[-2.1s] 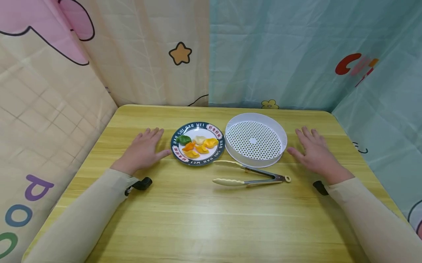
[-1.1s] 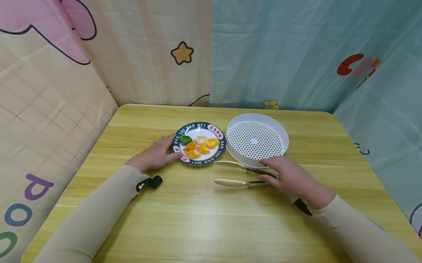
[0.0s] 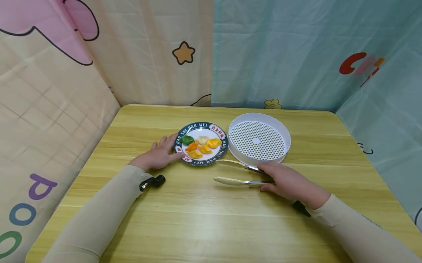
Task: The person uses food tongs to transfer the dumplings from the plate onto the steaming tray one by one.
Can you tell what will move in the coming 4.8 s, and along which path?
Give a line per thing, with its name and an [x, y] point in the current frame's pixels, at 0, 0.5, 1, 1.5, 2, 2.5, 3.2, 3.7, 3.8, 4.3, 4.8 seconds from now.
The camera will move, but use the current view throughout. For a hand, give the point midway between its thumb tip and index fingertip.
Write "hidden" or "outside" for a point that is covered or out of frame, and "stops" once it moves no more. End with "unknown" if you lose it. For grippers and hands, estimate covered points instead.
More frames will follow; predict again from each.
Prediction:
metal tongs with cream tips: [251, 175] [248, 169] [240, 160] [235, 158] [234, 158] [234, 158] [236, 159] [243, 151] [249, 146] [270, 139] [266, 139]
yellow dumpling: [204, 150] [204, 150] [204, 150] [204, 150] [204, 150] [203, 148] [204, 148] [209, 138] [215, 131] [242, 123] [242, 128]
right hand: [257, 180] [253, 174] [248, 168] [243, 168] [242, 168] [242, 169] [244, 166] [253, 163] [259, 158] [279, 151] [276, 151]

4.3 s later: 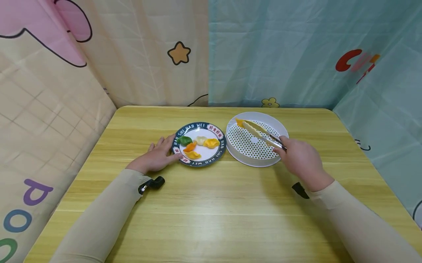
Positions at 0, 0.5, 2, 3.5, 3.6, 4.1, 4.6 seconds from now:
metal tongs with cream tips: [268, 137] [264, 138] [251, 142] [223, 161] stops
right hand: [278, 150] [274, 150] [258, 150] [232, 171] stops

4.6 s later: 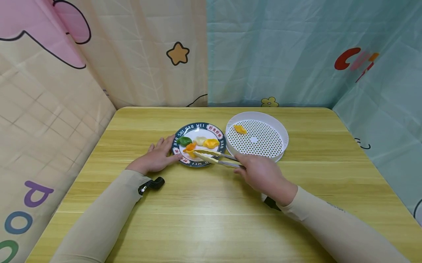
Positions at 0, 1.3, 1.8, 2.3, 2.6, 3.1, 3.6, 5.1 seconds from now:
metal tongs with cream tips: [225, 160] [273, 133] [272, 134] [272, 134] [272, 135] [256, 138] [238, 145] [237, 149]
yellow dumpling: [191, 153] [247, 122] stops
right hand: [235, 170] [282, 145] [281, 146] [280, 146] [280, 146] [263, 144] [247, 155] [246, 159]

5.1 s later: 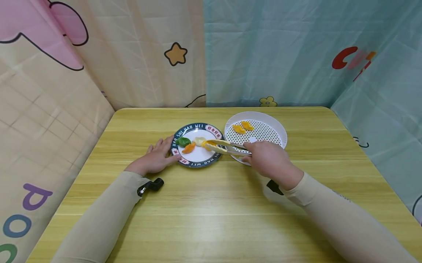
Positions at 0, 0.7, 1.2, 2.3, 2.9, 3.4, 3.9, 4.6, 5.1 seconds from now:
metal tongs with cream tips: [235, 149] [236, 147] [261, 138] [261, 142] [261, 142] [257, 140] [234, 142] [225, 144] [224, 145]
yellow dumpling: [210, 145] [209, 143] [230, 127] [234, 135] stops
right hand: [245, 159] [247, 158] [268, 147] [269, 152] [269, 152] [264, 146] [242, 149] [233, 154] [233, 153]

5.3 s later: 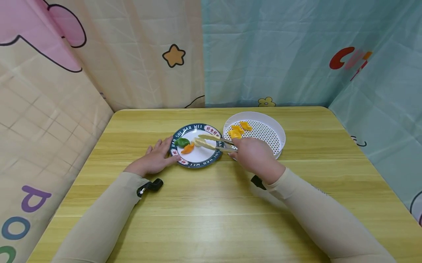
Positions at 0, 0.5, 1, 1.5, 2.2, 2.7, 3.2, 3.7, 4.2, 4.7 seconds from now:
metal tongs with cream tips: [223, 145] [223, 146] [224, 145] [238, 135] [278, 127] [278, 131] [277, 132] [276, 128] [233, 141] [216, 148]
white dumpling: [198, 141] [197, 142] [197, 142] [208, 126] [253, 117] [254, 123] stops
right hand: [231, 153] [232, 155] [233, 155] [248, 144] [288, 141] [287, 144] [287, 145] [284, 141] [243, 149] [223, 154]

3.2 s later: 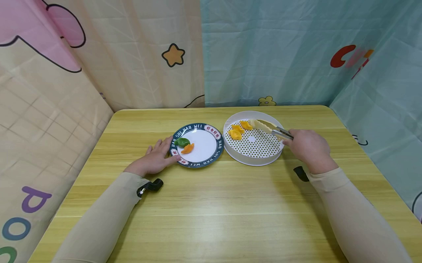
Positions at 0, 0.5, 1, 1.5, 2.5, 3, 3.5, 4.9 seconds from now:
metal tongs with cream tips: [278, 131] [276, 128] [234, 140] [216, 148] stops
right hand: [287, 144] [284, 140] [243, 148] [223, 153] [223, 154] [223, 153] [223, 156] [222, 157]

